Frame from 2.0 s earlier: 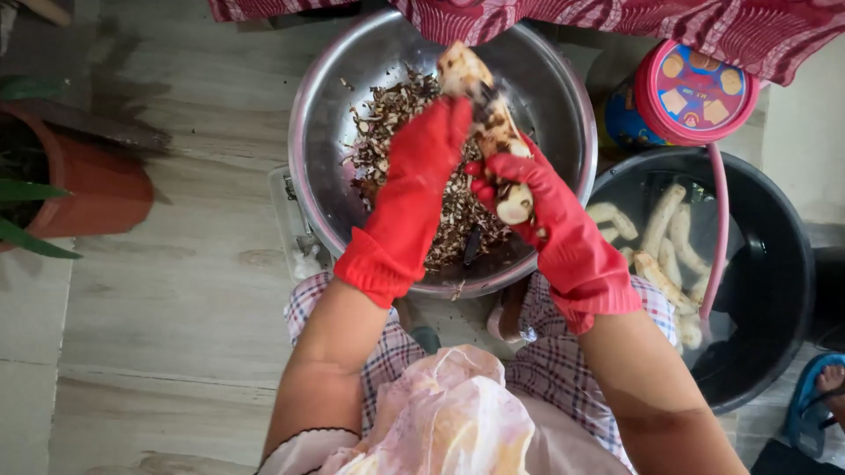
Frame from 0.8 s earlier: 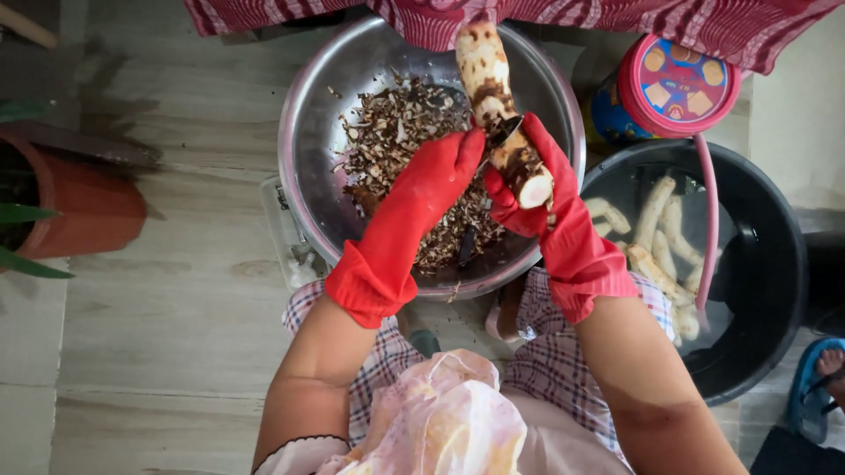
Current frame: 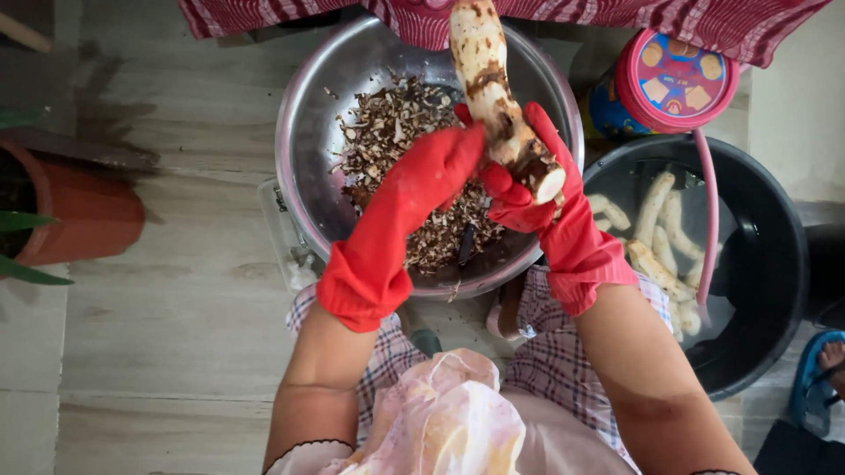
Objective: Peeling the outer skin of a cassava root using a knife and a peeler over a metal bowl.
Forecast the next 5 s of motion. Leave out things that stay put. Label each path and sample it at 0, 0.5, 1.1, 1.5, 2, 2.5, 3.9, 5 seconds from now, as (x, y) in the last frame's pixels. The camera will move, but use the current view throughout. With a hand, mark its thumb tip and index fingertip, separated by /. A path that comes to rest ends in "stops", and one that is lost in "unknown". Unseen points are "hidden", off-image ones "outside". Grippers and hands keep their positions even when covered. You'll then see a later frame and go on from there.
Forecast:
partly peeled cassava root: (499, 106) (529, 98) (551, 119) (566, 104) (563, 123) (554, 125) (514, 113) (515, 127)
yellow-handled metal peeler: (465, 170) (437, 193) (424, 223) (420, 232) (420, 232) (417, 239) (477, 123) (494, 129)
left hand: (487, 132)/(479, 173) (457, 126)/(473, 156) (437, 216)/(438, 203) (473, 247)/(468, 249) (461, 243)/(456, 246) (440, 238)/(427, 236) (483, 146)/(473, 91) (495, 153)/(478, 112)
right hand: (547, 110)/(498, 107) (562, 99)/(505, 88) (562, 121)/(522, 113) (573, 122)/(547, 106) (571, 123)/(537, 113) (561, 133)/(535, 115) (530, 105)/(511, 95) (545, 94)/(505, 117)

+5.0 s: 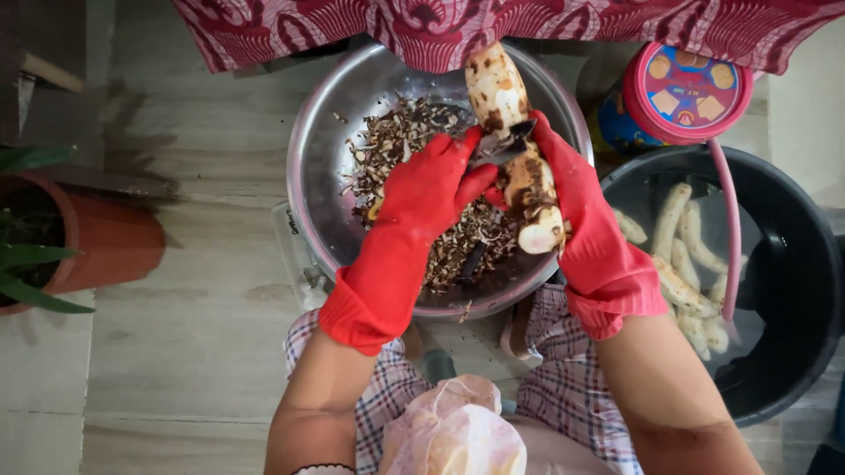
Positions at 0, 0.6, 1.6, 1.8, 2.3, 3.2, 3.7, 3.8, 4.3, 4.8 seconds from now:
partly peeled cassava root: (515, 148) (518, 148) (530, 150) (544, 145) (525, 158) (541, 127) (542, 131) (545, 131) (565, 125) (572, 126)
yellow-handled metal peeler: (491, 153) (487, 155) (473, 107) (497, 156) (458, 94) (516, 193) (531, 205) (535, 202) (538, 184) (549, 182)
left hand: (496, 176)/(477, 134) (489, 179)/(477, 136) (480, 124)/(471, 91) (492, 176)/(495, 132) (451, 110)/(466, 83) (505, 214)/(494, 138) (514, 225)/(519, 167) (519, 221)/(524, 164) (519, 202)/(527, 147) (541, 210)/(532, 151)
right hand: (544, 115)/(505, 138) (541, 120)/(489, 149) (543, 114)/(506, 146) (545, 110)/(488, 141) (537, 136)/(487, 158) (560, 134)/(557, 96) (559, 101)/(499, 111) (561, 101)/(504, 120) (589, 100)/(521, 75) (602, 96)/(538, 65)

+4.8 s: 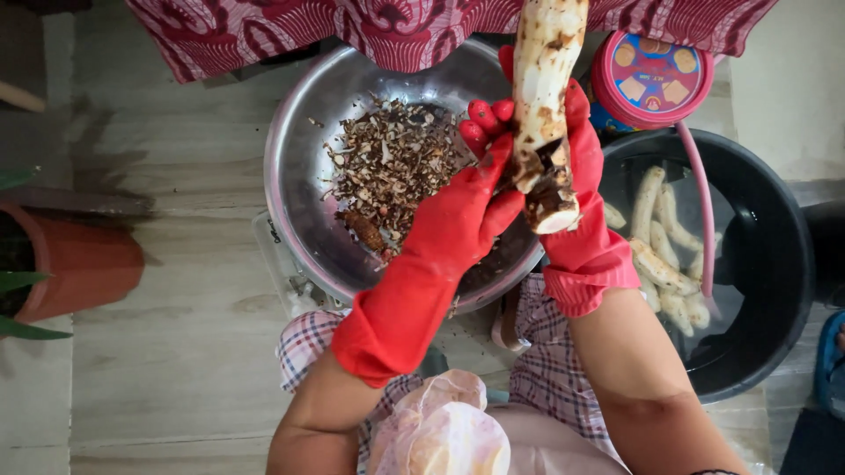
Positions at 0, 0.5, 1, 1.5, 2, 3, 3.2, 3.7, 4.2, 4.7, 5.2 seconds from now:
partly peeled cassava root: (543, 116) (541, 120) (538, 119) (541, 122) (541, 121) (529, 125) (525, 127) (512, 133) (504, 136) (495, 143) (512, 134)
yellow-handled metal peeler: (523, 172) (509, 171) (492, 138) (508, 177) (487, 142) (502, 175) (501, 178) (468, 163) (504, 164) (482, 155) (493, 184)
left hand: (518, 200)/(506, 143) (496, 199)/(501, 155) (495, 160)/(499, 139) (497, 202)/(505, 164) (479, 160)/(494, 117) (494, 199)/(492, 131) (491, 204)/(490, 137) (475, 178)/(472, 121) (505, 194)/(478, 137) (483, 181)/(462, 128) (491, 218)/(466, 136)
right hand: (568, 85)/(505, 57) (555, 96)/(480, 77) (560, 90)/(483, 70) (575, 77)/(492, 68) (576, 82)/(492, 65) (560, 85)/(490, 71) (547, 95)/(485, 80) (538, 92)/(485, 93) (528, 110)/(500, 101) (489, 95)/(472, 126) (532, 94)/(508, 105)

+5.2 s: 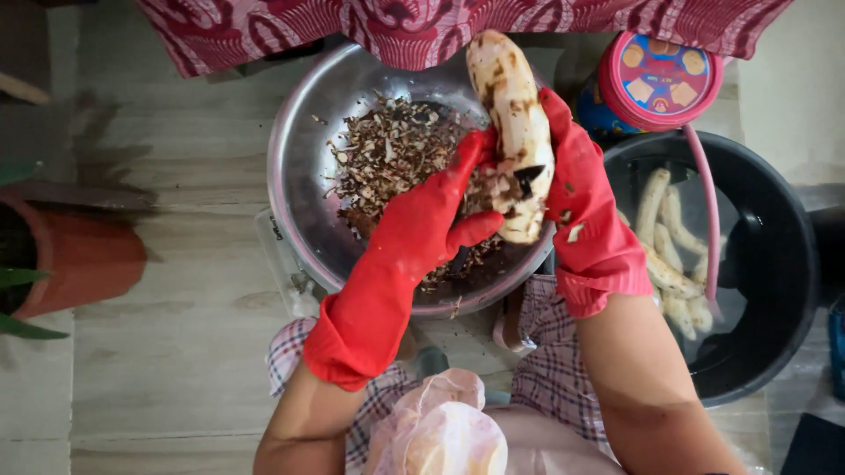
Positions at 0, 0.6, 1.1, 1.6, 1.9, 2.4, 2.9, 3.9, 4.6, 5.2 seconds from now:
partly peeled cassava root: (519, 135) (505, 139) (519, 135) (506, 143) (515, 132) (506, 146) (506, 149) (515, 162) (496, 154) (491, 161)
yellow-handled metal peeler: (499, 185) (495, 170) (510, 200) (495, 143) (507, 192) (490, 169) (481, 149) (484, 189) (488, 185) (479, 138)
left hand: (496, 219)/(472, 136) (517, 178)/(493, 145) (506, 227)/(491, 143) (500, 172)/(483, 138) (507, 218)/(493, 136) (497, 192)/(478, 144) (490, 171)/(478, 141) (482, 206)/(485, 177) (496, 207)/(479, 142) (490, 158)/(468, 144)
right hand: (540, 94)/(515, 104) (532, 99)/(485, 119) (540, 98)/(478, 111) (526, 100)/(477, 119) (533, 122)/(511, 123) (496, 138)/(514, 106) (508, 116)/(497, 126) (525, 102)/(498, 113) (520, 106)/(492, 92) (518, 121)/(511, 114)

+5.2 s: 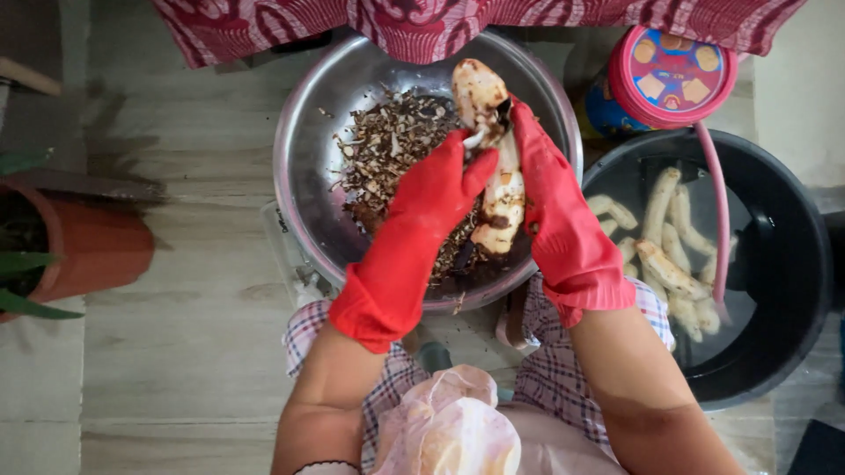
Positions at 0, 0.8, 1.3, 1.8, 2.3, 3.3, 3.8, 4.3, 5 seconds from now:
partly peeled cassava root: (494, 156) (476, 156) (492, 157) (526, 123) (518, 126) (521, 129) (553, 122) (551, 129) (533, 129)
yellow-handled metal peeler: (483, 132) (441, 103) (421, 93) (508, 218) (503, 207) (509, 146) (523, 227) (523, 233) (520, 214)
left hand: (494, 153)/(473, 139) (448, 116)/(445, 133) (430, 105)/(429, 117) (506, 237)/(505, 156) (500, 229)/(499, 158) (512, 171)/(499, 145) (516, 247)/(523, 167) (515, 255)/(522, 182) (516, 238)/(509, 154)
right hand: (522, 114)/(516, 108) (496, 121)/(496, 96) (513, 116)/(457, 138) (558, 75)/(483, 95) (543, 83)/(477, 110) (550, 93)/(473, 78) (588, 78)/(513, 66) (588, 72)/(512, 69) (561, 86)/(493, 81)

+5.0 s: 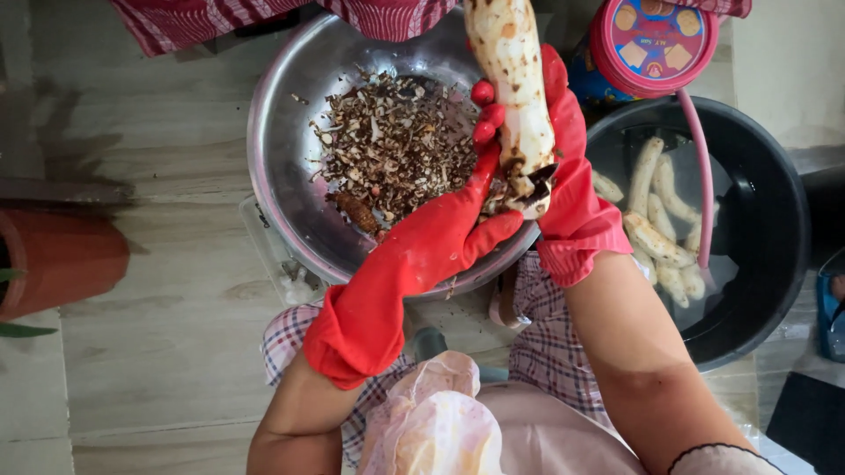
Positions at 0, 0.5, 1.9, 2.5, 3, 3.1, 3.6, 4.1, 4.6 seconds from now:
partly peeled cassava root: (520, 103) (539, 100) (544, 104) (530, 100) (501, 97) (494, 98) (466, 109) (480, 104) (476, 109)
yellow-handled metal peeler: (512, 193) (487, 175) (526, 210) (512, 185) (445, 112) (455, 128) (466, 142) (477, 145) (475, 141)
left hand: (510, 218)/(498, 130) (492, 196)/(510, 190) (517, 235)/(526, 180) (513, 212)/(510, 168) (437, 146)/(433, 129) (442, 157)/(448, 139) (489, 183)/(463, 100) (488, 168)/(472, 106) (496, 180)/(473, 95)
right hand: (547, 55)/(476, 53) (576, 43)/(504, 16) (574, 42)/(492, 11) (584, 43)/(488, 21) (521, 47)/(461, 40) (515, 56)/(454, 39) (474, 71)/(425, 82) (492, 60)/(438, 78) (488, 63)/(435, 91)

